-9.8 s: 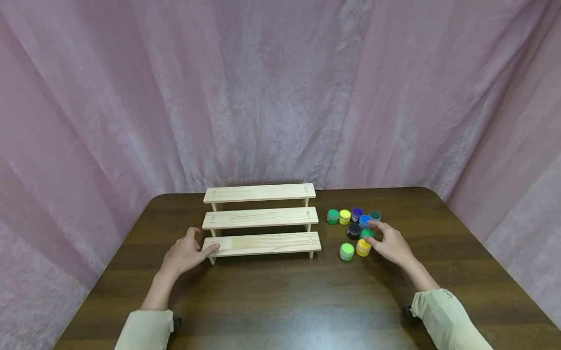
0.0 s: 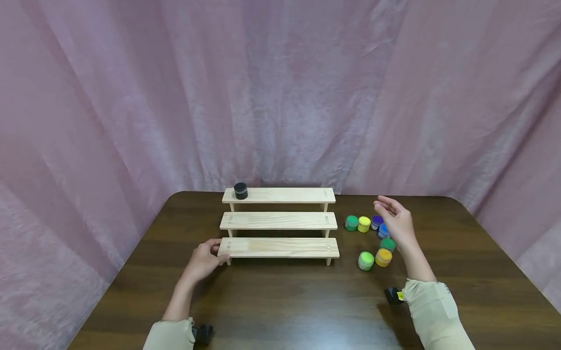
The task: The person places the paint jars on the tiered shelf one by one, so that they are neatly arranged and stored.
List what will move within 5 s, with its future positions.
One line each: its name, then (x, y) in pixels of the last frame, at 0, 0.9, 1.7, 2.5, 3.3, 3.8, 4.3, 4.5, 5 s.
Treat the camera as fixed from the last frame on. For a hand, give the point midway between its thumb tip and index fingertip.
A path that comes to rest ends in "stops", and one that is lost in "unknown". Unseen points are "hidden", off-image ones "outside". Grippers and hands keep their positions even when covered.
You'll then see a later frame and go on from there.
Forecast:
blue paint jar: (384, 230) (384, 230) (384, 230) (384, 230) (385, 230) (385, 229) (382, 224) (378, 222) (363, 209)
right hand: (373, 200) (392, 213) (394, 221) (388, 225) (383, 225) (384, 226) (380, 219) (376, 216) (361, 205)

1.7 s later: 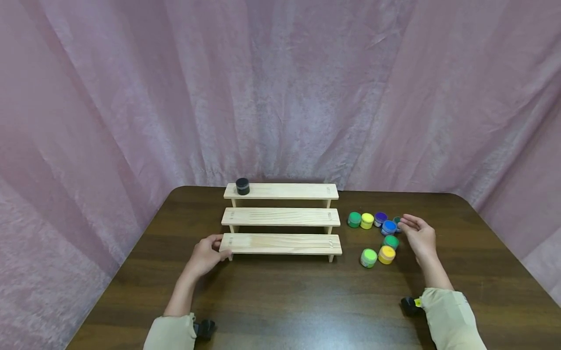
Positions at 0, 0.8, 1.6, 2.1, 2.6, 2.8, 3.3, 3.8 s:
blue paint jar: (389, 227) (389, 227) (389, 227) (389, 227) (386, 221) (382, 220) (367, 206) (353, 189)
right hand: (397, 218) (391, 223) (386, 223) (387, 223) (383, 216) (380, 213) (364, 202) (350, 184)

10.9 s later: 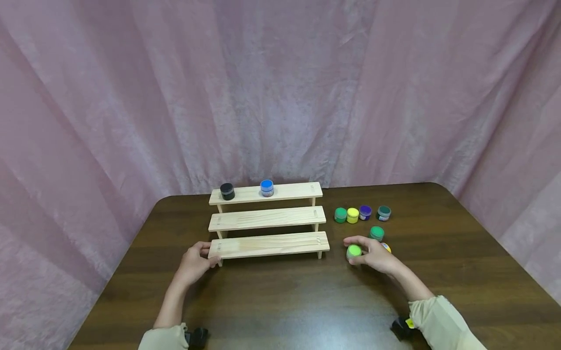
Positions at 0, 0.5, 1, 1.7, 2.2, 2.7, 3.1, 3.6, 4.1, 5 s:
lime green paint jar: (354, 254) (354, 253) (355, 251) (353, 247) (353, 240) (349, 229) (345, 216) (334, 197) (316, 187) (302, 185)
right hand: (342, 250) (342, 249) (343, 246) (343, 242) (343, 236) (339, 226) (336, 213) (324, 194) (307, 183) (293, 181)

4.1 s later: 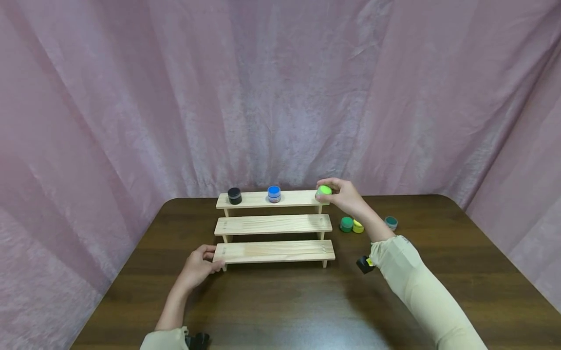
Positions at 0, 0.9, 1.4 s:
lime green paint jar: (323, 193) (309, 191) (306, 194)
right hand: (314, 190) (300, 187) (297, 189)

